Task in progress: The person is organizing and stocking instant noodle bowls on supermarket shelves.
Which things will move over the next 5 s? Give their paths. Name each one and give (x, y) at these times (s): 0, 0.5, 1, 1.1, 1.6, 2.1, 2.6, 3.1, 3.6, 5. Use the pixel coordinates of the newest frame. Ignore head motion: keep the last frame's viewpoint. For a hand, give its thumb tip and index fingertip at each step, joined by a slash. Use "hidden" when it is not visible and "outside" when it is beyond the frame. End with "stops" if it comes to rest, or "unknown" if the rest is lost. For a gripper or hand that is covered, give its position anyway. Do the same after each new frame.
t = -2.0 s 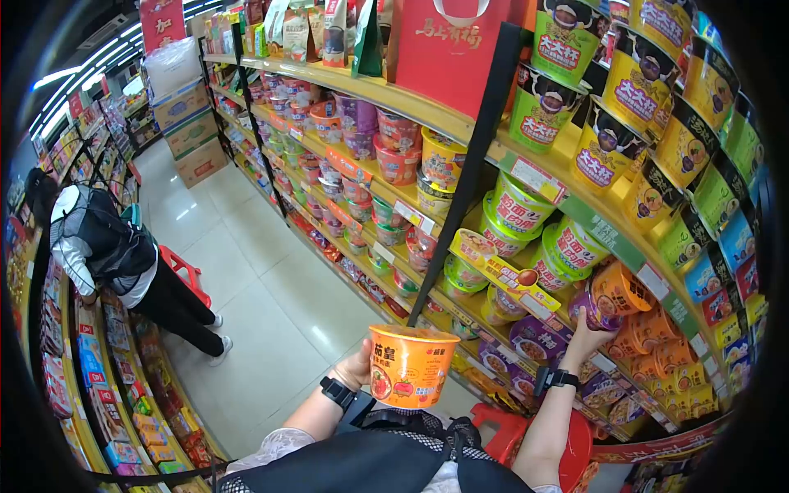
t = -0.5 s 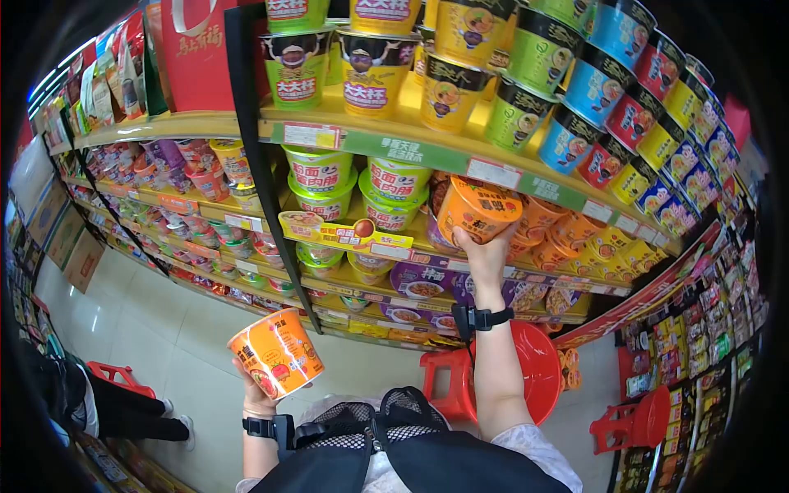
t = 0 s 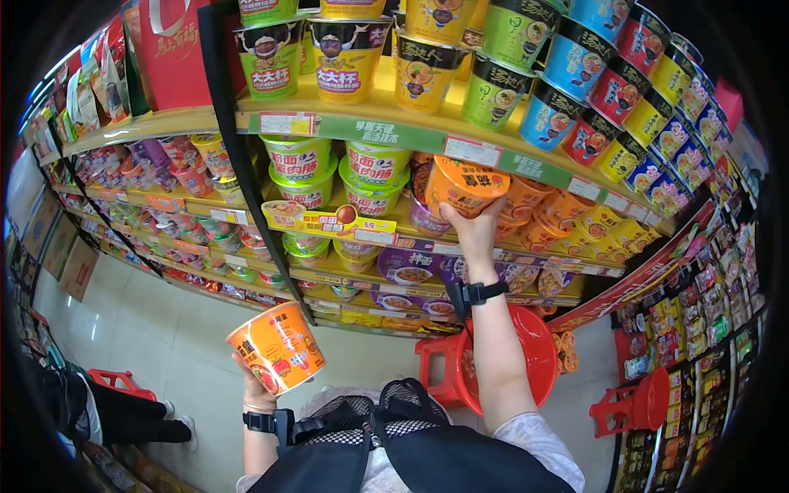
orange instant noodle bowl: (277, 348) (287, 386) (256, 409) (234, 400) (152, 371) (130, 330) (101, 187) (106, 168) (118, 151) (123, 149)
left hand: (230, 352)/(268, 328) (238, 395)/(270, 365) (217, 423)/(243, 391) (199, 413)/(223, 383) (128, 381)/(147, 359) (112, 342)/(131, 321) (100, 201)/(95, 188) (109, 189)/(104, 168) (116, 158)/(112, 141) (166, 279)/(165, 255)
right hand: (446, 198)/(496, 176) (445, 203)/(487, 177) (458, 225)/(503, 210) (447, 231)/(492, 219) (270, 275)/(285, 244) (200, 269)/(200, 244) (196, 261)/(196, 244) (194, 259)/(197, 245) (182, 264)/(184, 254) (194, 311)/(196, 302)

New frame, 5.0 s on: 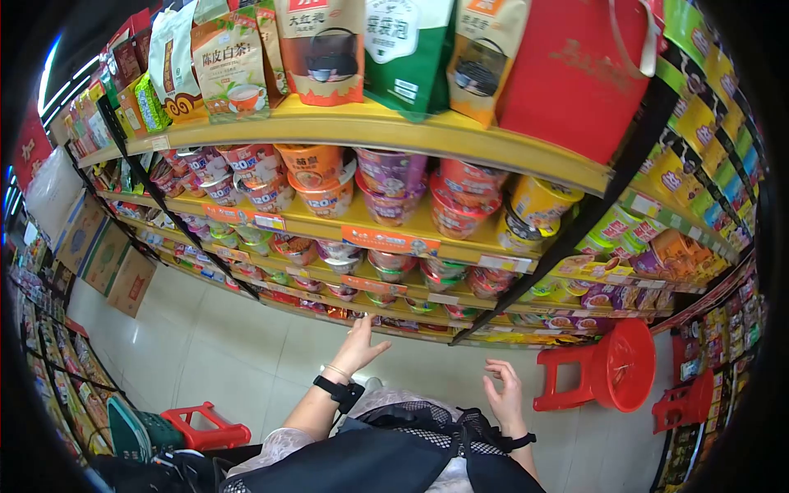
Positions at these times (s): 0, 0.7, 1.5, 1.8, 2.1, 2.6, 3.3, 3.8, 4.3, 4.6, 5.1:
orange instant noodle bowl: (311, 164) (311, 164) (297, 138) (295, 165) (284, 227) (556, 278) (611, 287) (604, 295) (596, 304) (591, 309) hidden
orange instant noodle bowl: (672, 250) (672, 250) (672, 250) (672, 250) (672, 250) (666, 230) (682, 268) (580, 273) (571, 261) (591, 276) (563, 373)
purple instant noodle bowl: (646, 263) (646, 263) (646, 263) (646, 263) (646, 263) (646, 263) (646, 263) (646, 263) (633, 240) (645, 238) (634, 313)
left hand: (389, 341)/(372, 309) (324, 210)/(270, 194) (312, 142)/(263, 127) (313, 180)/(260, 172) (302, 219)/(260, 214) (560, 316)/(524, 274) (614, 322)/(598, 260) (562, 307)/(560, 286) (569, 319)/(565, 289) (593, 331)/(585, 303) (569, 413)/(544, 397)
right hand: (486, 375)/(489, 366) (543, 403)/(545, 396) (508, 338)/(512, 331) (538, 323)/(544, 314) (600, 296)/(609, 287) (651, 232)/(675, 228) (671, 299)/(676, 270) (650, 280)/(663, 248) (651, 241)/(645, 246) (663, 242)/(656, 242) (660, 310)/(652, 307)

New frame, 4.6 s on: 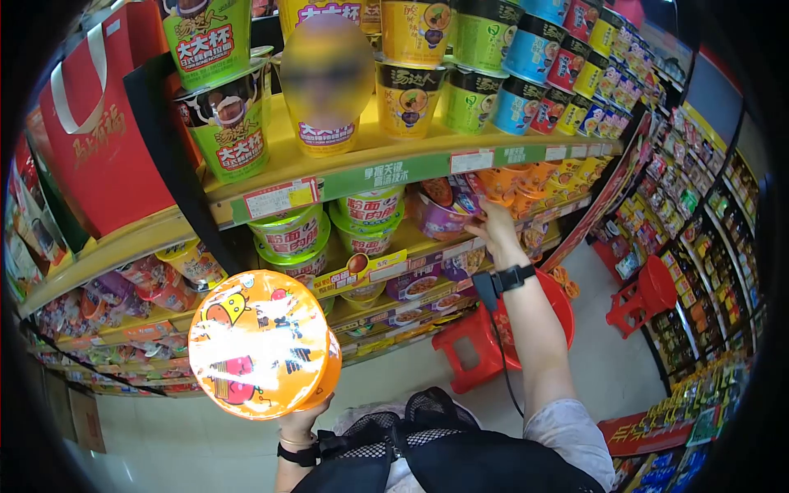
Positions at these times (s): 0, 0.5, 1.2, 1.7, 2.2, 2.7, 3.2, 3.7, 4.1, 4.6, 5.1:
orange instant noodle bowl: (314, 367) hidden hidden outside (150, 490) (127, 437) (114, 424) (101, 409) (91, 407) (88, 400) (92, 398)
orange instant noodle bowl: (260, 344) (294, 440) outside hidden hidden (111, 450) (100, 426) (81, 408) (72, 405) (68, 397) (70, 393)
purple instant noodle bowl: (449, 206) (448, 325) (219, 460) (128, 415) (88, 352) (87, 344) (83, 320) (88, 305) (92, 295) stops
left hand: (333, 392)/(304, 362) (359, 478)/(316, 464) outside outside outside (146, 466)/(125, 456) (131, 453)/(112, 441) (113, 434)/(96, 419) (105, 426)/(88, 411) (101, 418)/(85, 400) (104, 420)/(91, 396)
right hand: (481, 198)/(472, 202) (494, 304)/(479, 303) (241, 451)/(235, 452) (137, 412)/(136, 415) (91, 342)/(92, 345) (88, 343)/(90, 344) (80, 320)/(83, 320) (87, 327)/(95, 302) (86, 305)/(96, 278) stops

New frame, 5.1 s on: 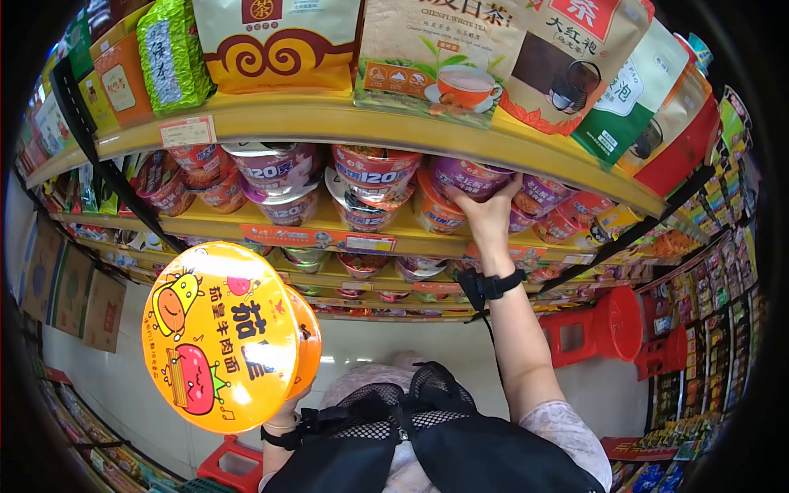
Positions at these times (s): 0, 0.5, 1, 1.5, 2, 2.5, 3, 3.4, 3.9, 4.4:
orange instant noodle bowl: (304, 345) (449, 377) (570, 380) (606, 353) (632, 291) (622, 272) (639, 281) (649, 279) (667, 253) (669, 233)
orange instant noodle bowl: (221, 338) (416, 341) (615, 372) (641, 359) (665, 305) (653, 233) (649, 233) (651, 233) (652, 244) (652, 244)
purple instant noodle bowl: (472, 177) (490, 186) stops
left hand: (324, 381)/(291, 340) (422, 384)/(396, 319) (553, 404)/(570, 355) (591, 381)/(610, 332) (625, 311)/(623, 267) (624, 294)/(608, 251) (645, 304)/(630, 278) (656, 302)/(639, 276) (670, 273)/(657, 242) (671, 242)/(664, 219)
right hand: (452, 188)/(515, 164) (549, 402)/(561, 270) (608, 416)/(633, 364) (651, 384)/(649, 364) (680, 320)/(671, 311) (660, 238)/(661, 236) (653, 245)/(659, 232) (657, 245)/(660, 239) (673, 267)/(669, 253) (667, 246)/(669, 229)

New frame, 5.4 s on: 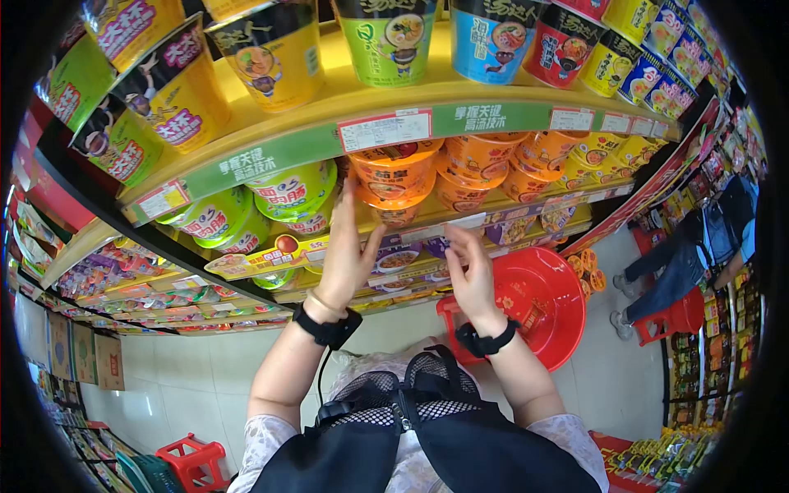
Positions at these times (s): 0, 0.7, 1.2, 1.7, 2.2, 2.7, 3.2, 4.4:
left hand: (378, 226)/(347, 177) (282, 389)/(272, 370) (241, 445)/(228, 432) (233, 457)/(219, 448) (190, 439)/(177, 431) (166, 420)/(157, 413) (133, 420)/(126, 412) (109, 369)/(106, 361)
right hand: (450, 248)/(452, 227) (378, 345)/(375, 339) (290, 394)/(288, 390) (250, 395)/(249, 391) (191, 362)/(191, 361) (166, 351)/(167, 350) (146, 370)/(147, 367) (136, 307)/(139, 311)

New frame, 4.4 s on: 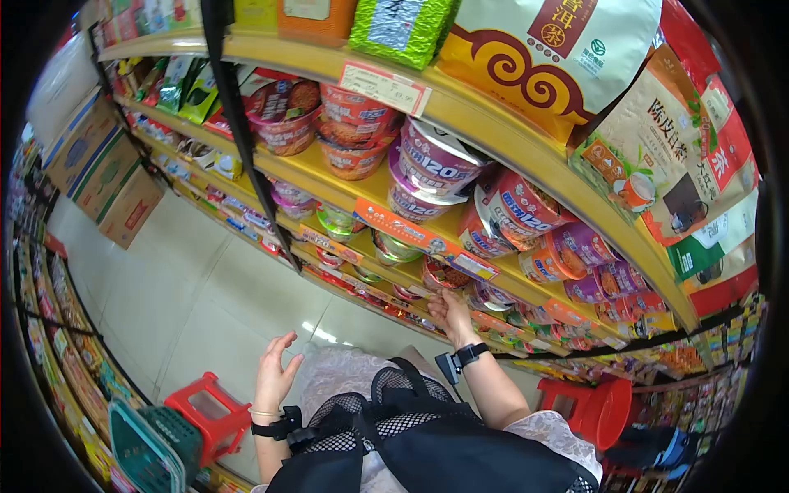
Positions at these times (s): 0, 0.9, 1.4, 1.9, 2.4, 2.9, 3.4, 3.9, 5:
red and white instant noodle bowl: (528, 207) (506, 196) (509, 243) (387, 258) (323, 236) (318, 235) (319, 239) (317, 241) (317, 233)
left hand: (300, 355)/(293, 333) (480, 208)/(485, 151) (468, 231)/(465, 203) (341, 236)/(369, 234) (268, 222)/(298, 216) (262, 224)/(295, 216) (270, 229)/(300, 222) (266, 230)/(299, 224) (268, 219)/(304, 220)
right hand: (446, 284)/(438, 287) (506, 201)/(552, 184) (471, 290)/(539, 257) (499, 277)/(499, 263) (519, 219)/(510, 228) (527, 218)/(519, 228) (528, 224)/(520, 234) (530, 222)/(517, 229) (529, 233)/(520, 242)

